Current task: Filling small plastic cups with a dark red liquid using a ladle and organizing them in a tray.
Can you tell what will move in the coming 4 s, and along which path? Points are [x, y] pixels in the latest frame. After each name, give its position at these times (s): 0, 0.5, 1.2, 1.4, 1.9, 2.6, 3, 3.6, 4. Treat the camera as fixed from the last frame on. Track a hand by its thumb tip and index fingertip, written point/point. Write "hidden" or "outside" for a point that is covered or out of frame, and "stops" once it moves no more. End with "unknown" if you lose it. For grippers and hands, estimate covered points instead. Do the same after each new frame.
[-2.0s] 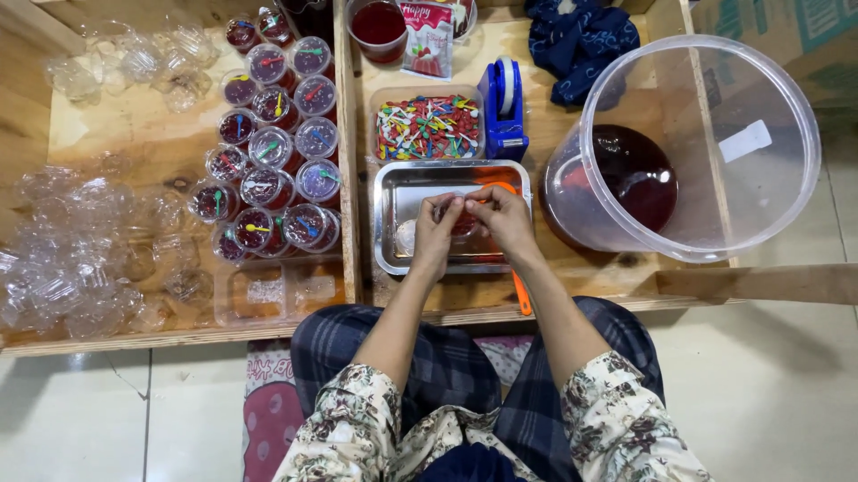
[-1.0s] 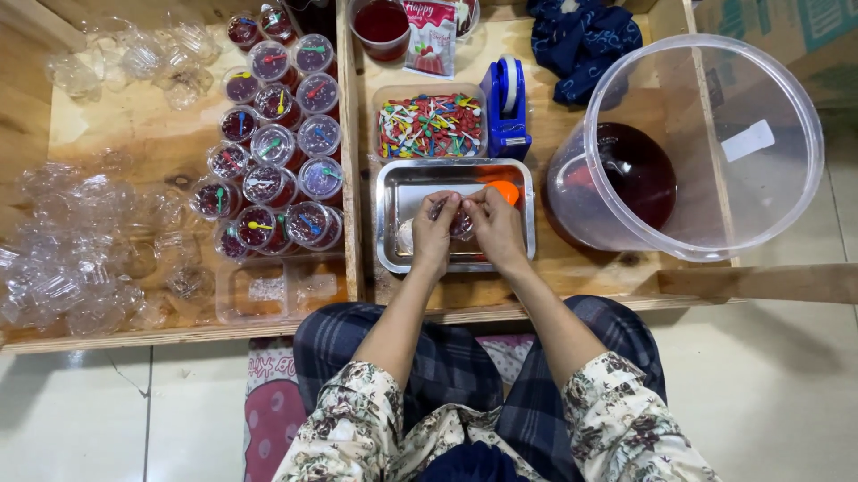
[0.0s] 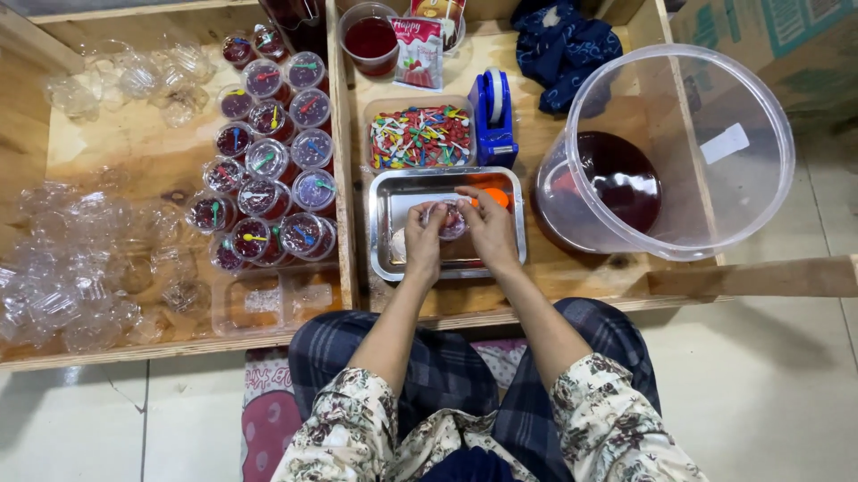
small lidded cup of red liquid: [448, 221] [461, 222] [458, 228] [457, 224] [460, 219] [454, 216] [454, 206] [410, 179] [408, 175]
left hand: [445, 201]/[438, 201] [456, 210]/[453, 191] [451, 205]/[458, 199] [443, 204]/[450, 197] [452, 203]/[457, 191] [465, 212]/[459, 190] [467, 204]/[461, 181] [410, 172]/[398, 157] [411, 168]/[396, 154]
right hand: [461, 205]/[456, 190] [462, 200]/[465, 200] [454, 202]/[454, 205] [449, 212]/[451, 204] [456, 206]/[454, 198] [460, 205]/[458, 198] [463, 197]/[462, 190] [445, 174]/[441, 157] [453, 170]/[448, 167]

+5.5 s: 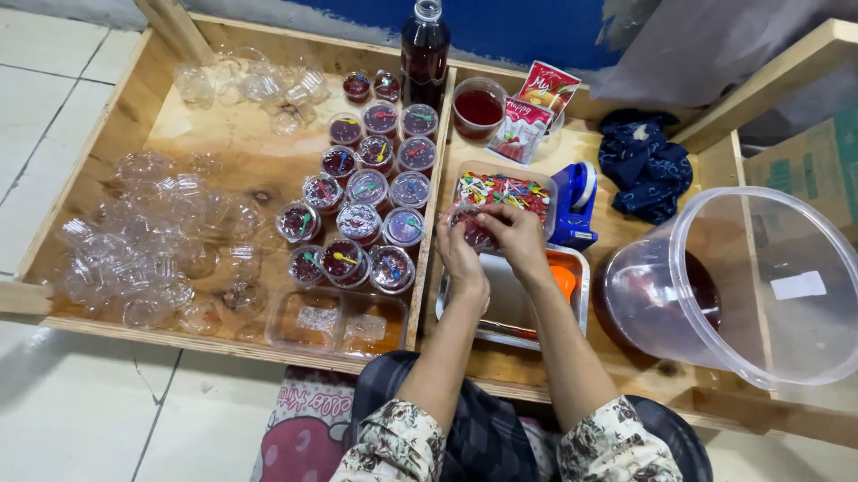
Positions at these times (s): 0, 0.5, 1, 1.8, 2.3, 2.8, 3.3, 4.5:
small lidded cup of red liquid: [473, 228] [418, 222] [407, 226] stops
small clear cup with hinged lid: [244, 297] [244, 297] [244, 297] [244, 297] [249, 292] [253, 287] [257, 282] [576, 305]
left hand: [465, 224]/[457, 205] [423, 207]/[398, 199] [388, 206]/[369, 201] [331, 234]/[327, 213] [276, 303]/[227, 286] [246, 305]/[230, 286] [268, 305]/[219, 287] [402, 265]/[404, 246]
right hand: [478, 220]/[479, 211] [437, 217]/[436, 212] [420, 219]/[418, 215] [385, 230]/[382, 216] [266, 304]/[252, 294] [265, 298]/[243, 276] [272, 297]/[256, 269] [598, 302]/[598, 289]

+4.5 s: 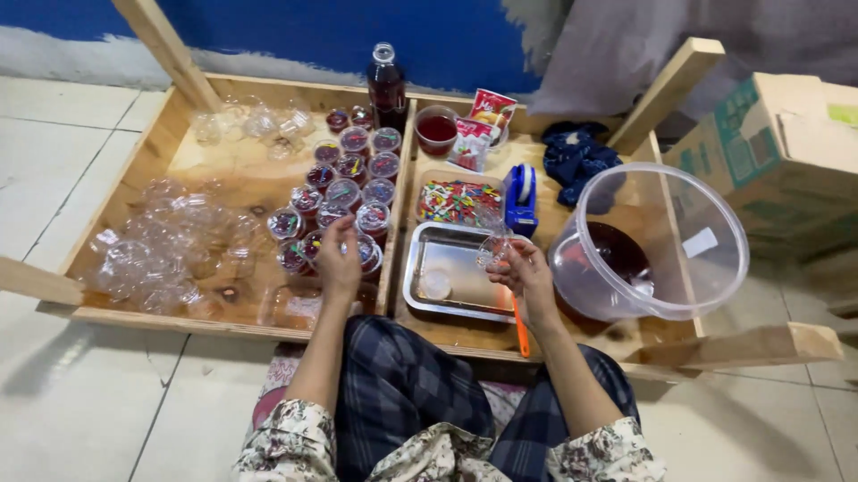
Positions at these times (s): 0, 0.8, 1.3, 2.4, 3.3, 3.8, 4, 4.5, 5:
small clear cup with hinged lid: [495, 254] [466, 269] [467, 265] [470, 266] [477, 263] stops
orange plastic ladle: [517, 316] [514, 279] [528, 267] [594, 288] [622, 243] [580, 278] [590, 242] [592, 239] [595, 236]
left hand: [355, 235]/[356, 220] [463, 256]/[468, 253] [451, 247]/[464, 246] [458, 249]/[473, 243] stops
right hand: [512, 250]/[515, 244] [505, 279]/[508, 273] [540, 298]/[538, 277] [614, 294]/[618, 300] [636, 248]/[640, 263] [581, 269]/[592, 286] [601, 245]/[605, 257] [619, 293]/[620, 298] [611, 235]/[615, 249]

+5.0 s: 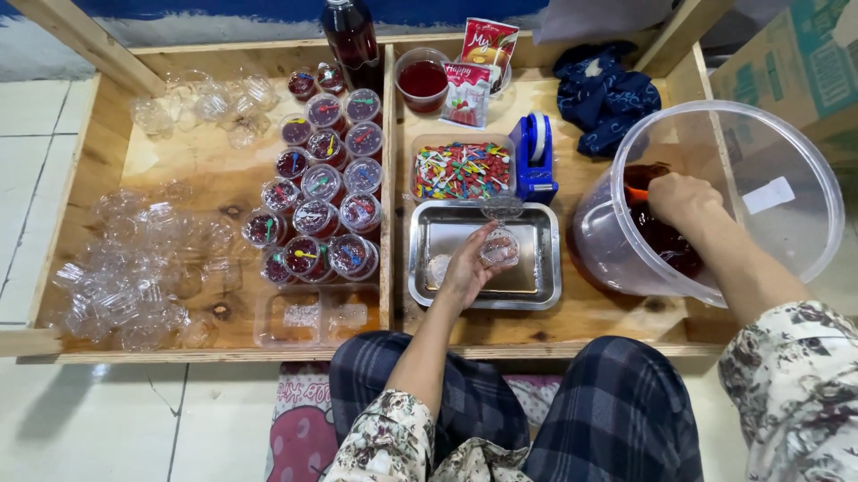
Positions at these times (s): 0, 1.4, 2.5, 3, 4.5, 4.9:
orange plastic ladle: [639, 194] [671, 210] hidden [630, 180] hidden [660, 225]
right hand: [661, 193]/[667, 209] [708, 202]/[711, 204] [648, 238]/[648, 250] [665, 192]/[656, 200] [639, 241]/[635, 247] [688, 213]/[679, 222]

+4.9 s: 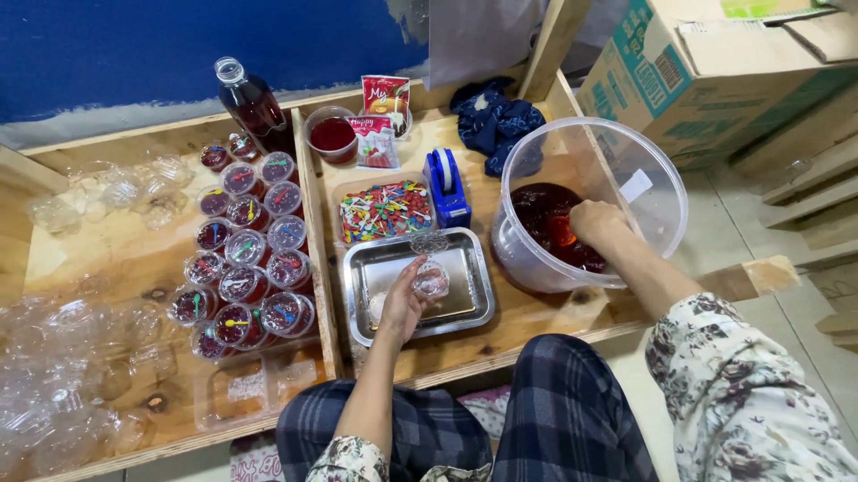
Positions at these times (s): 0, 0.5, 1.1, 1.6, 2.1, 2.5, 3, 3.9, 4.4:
orange plastic ladle: [568, 234] [565, 222] [560, 207] [548, 206] [536, 204] [517, 250] [534, 200] [572, 229] [541, 225]
right hand: [587, 220]/[583, 228] [533, 233]/[533, 243] [594, 190]/[588, 190] [544, 236]/[546, 241] [562, 208]/[559, 214] [542, 238]/[541, 242] [564, 197]/[560, 206] [603, 213]/[599, 219] [572, 225]/[572, 228]

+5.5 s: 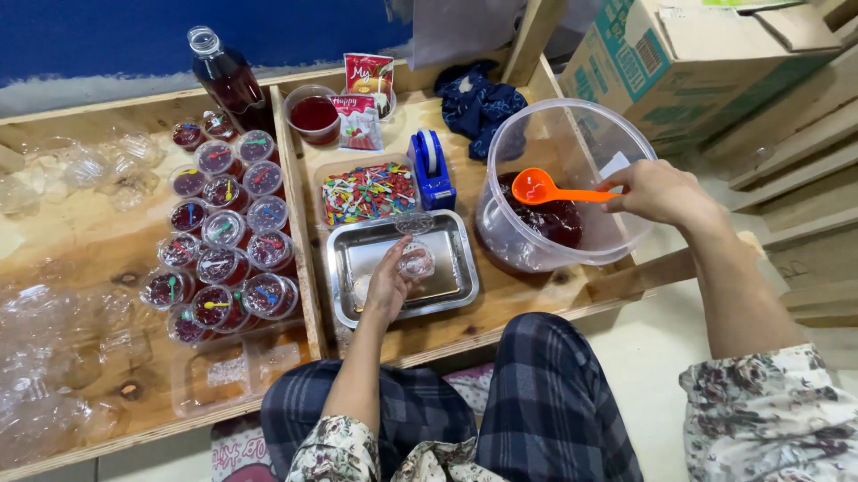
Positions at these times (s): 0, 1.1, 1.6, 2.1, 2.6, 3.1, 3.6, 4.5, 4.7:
small clear cup with hinged lid: [416, 262] [406, 269] [405, 268] [405, 264] [406, 266] [409, 268] [434, 247] [449, 239] [446, 238]
orange plastic ladle: [563, 193] [436, 261] [427, 257] [477, 217] [543, 218] [538, 214] [551, 199] [491, 227] [546, 180]
left hand: [398, 248]/[410, 235] [390, 251]/[399, 240] [390, 250]/[400, 241] [389, 251]/[399, 239] [388, 253]/[399, 242] [391, 256]/[400, 244] [414, 235]/[419, 226] [424, 221]/[435, 215] [424, 223]/[433, 216]
right hand: [612, 212]/[609, 195] [474, 287]/[470, 268] [478, 282]/[463, 266] [529, 264]/[515, 237] [565, 224]/[563, 218] [577, 226]/[575, 218] [603, 224]/[598, 207] [561, 269]/[533, 247] [608, 229]/[590, 204]

